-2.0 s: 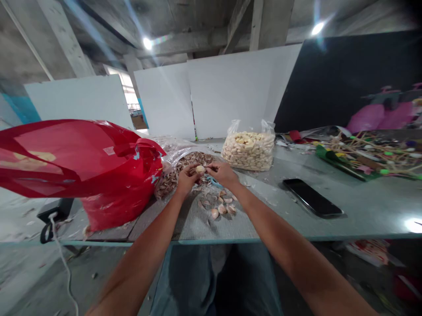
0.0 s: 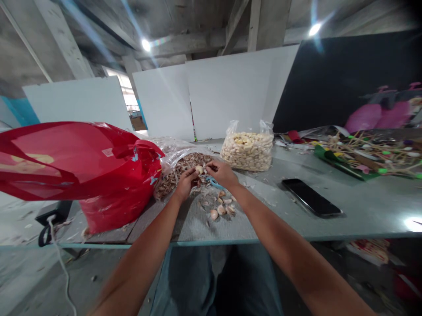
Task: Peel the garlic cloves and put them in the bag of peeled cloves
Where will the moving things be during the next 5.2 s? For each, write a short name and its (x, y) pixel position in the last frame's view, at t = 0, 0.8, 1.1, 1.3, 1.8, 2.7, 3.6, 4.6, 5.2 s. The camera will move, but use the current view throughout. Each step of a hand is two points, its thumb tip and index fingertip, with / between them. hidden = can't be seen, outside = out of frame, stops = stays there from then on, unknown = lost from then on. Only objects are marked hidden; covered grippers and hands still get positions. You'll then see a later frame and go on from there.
left hand: (200, 172)/(202, 170) (199, 171)/(201, 172) (198, 171)/(200, 172) (198, 171)/(201, 173) (201, 172)/(202, 172) (202, 171)/(201, 173) (205, 174)/(201, 179) (202, 172)/(201, 175) (197, 168)/(197, 172)
right hand: (207, 168)/(203, 167) (208, 169)/(205, 167) (204, 172)/(200, 171) (204, 172)/(201, 172) (209, 167)/(206, 164) (202, 172)/(207, 179) (201, 174)/(207, 179) (201, 173)/(208, 181) (206, 171)/(203, 175)

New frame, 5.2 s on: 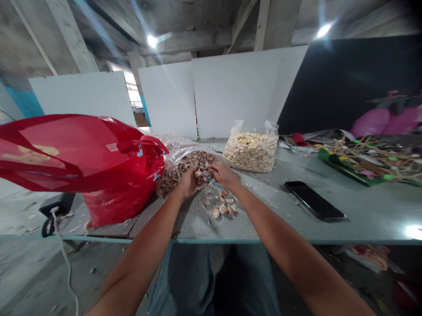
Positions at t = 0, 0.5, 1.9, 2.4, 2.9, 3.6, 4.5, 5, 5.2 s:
garlic clove: (198, 174) (206, 177) (199, 173) (203, 172) stops
left hand: (200, 166)/(201, 170) (211, 179)/(208, 169) (208, 175)/(206, 170) (207, 175)/(206, 169) (208, 176)/(207, 169) (206, 170)/(202, 161) (205, 169)/(202, 165) (206, 171)/(207, 168) (206, 171)/(206, 168)
right hand: (209, 169)/(206, 174) (207, 171)/(206, 172) (215, 164)/(212, 163) unknown

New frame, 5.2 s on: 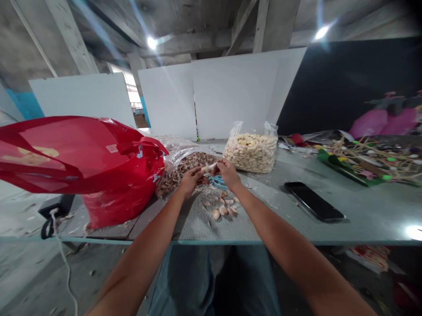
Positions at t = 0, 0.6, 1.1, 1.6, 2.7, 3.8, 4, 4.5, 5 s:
garlic clove: (204, 170) (203, 171) (204, 169) (204, 168) (199, 167) (185, 168) (184, 169) (187, 168) (190, 166)
left hand: (206, 172)/(206, 169) (207, 173)/(207, 171) (207, 173)/(206, 167) (205, 171)/(205, 163) (203, 170)/(199, 164) (192, 168)/(192, 166) stops
right hand: (216, 163)/(217, 165) (205, 170)/(204, 169) (212, 164)/(210, 167) (208, 169)/(208, 169) (217, 185)/(214, 178) (210, 178)/(207, 168) (212, 177)/(208, 169) (215, 179)/(210, 172) (215, 177)/(210, 170)

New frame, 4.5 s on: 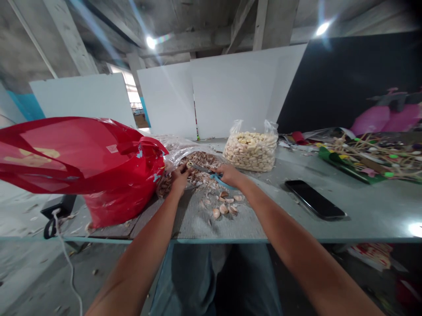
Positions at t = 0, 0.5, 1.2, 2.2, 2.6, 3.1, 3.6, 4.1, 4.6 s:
garlic clove: (187, 167) (190, 165) (191, 170) (194, 166) (205, 171) (249, 119) hidden hidden hidden
garlic clove: (224, 194) (224, 194) (224, 194) (224, 194) (224, 194) (224, 194) (224, 194) (223, 193) (202, 167)
left hand: (194, 168)/(192, 163) (193, 168)/(191, 162) (194, 170)/(194, 167) (197, 169)/(193, 162) (205, 172)/(202, 170) (191, 162)/(195, 169) (194, 178)/(199, 176) (198, 182)/(205, 182) (202, 169)/(201, 162)
right hand: (215, 177)/(210, 171) (216, 176)/(210, 169) (213, 178)/(208, 171) (218, 179)/(215, 171) (203, 177)/(202, 167) (244, 126)/(245, 117) (228, 143)/(224, 141) (227, 197)/(224, 195) (201, 167)/(201, 164)

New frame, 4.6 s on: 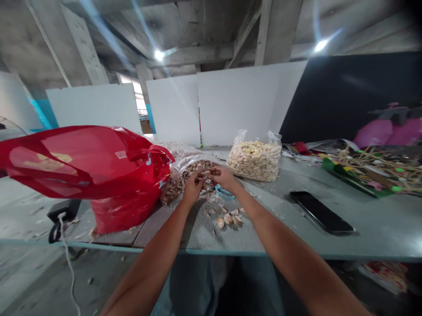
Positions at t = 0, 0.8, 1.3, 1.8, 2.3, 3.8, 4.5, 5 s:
left hand: (207, 177)/(206, 170) (209, 179)/(205, 175) (210, 181)/(206, 179) (209, 180)/(205, 178) (212, 183)/(209, 176) (209, 180)/(209, 176) (209, 180)/(208, 177) (201, 172)/(199, 166)
right hand: (206, 175)/(205, 172) (208, 177)/(206, 177) (209, 180)/(209, 177) (208, 180)/(208, 179) (210, 178)/(209, 176) (208, 178)/(204, 175) (209, 179)/(206, 177) (217, 175)/(216, 176)

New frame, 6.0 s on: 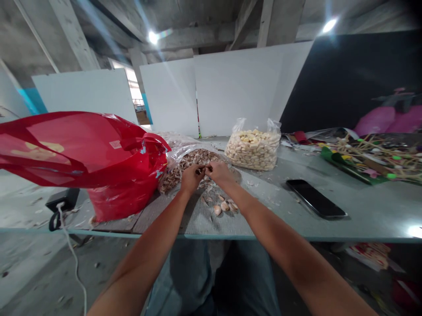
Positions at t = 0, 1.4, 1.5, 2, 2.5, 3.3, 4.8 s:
right hand: (207, 169)/(205, 170) (216, 165)/(214, 164) (213, 164)/(210, 162) (206, 166)/(205, 166) (208, 167)/(208, 168) (215, 164)/(213, 162) (209, 166)/(209, 167)

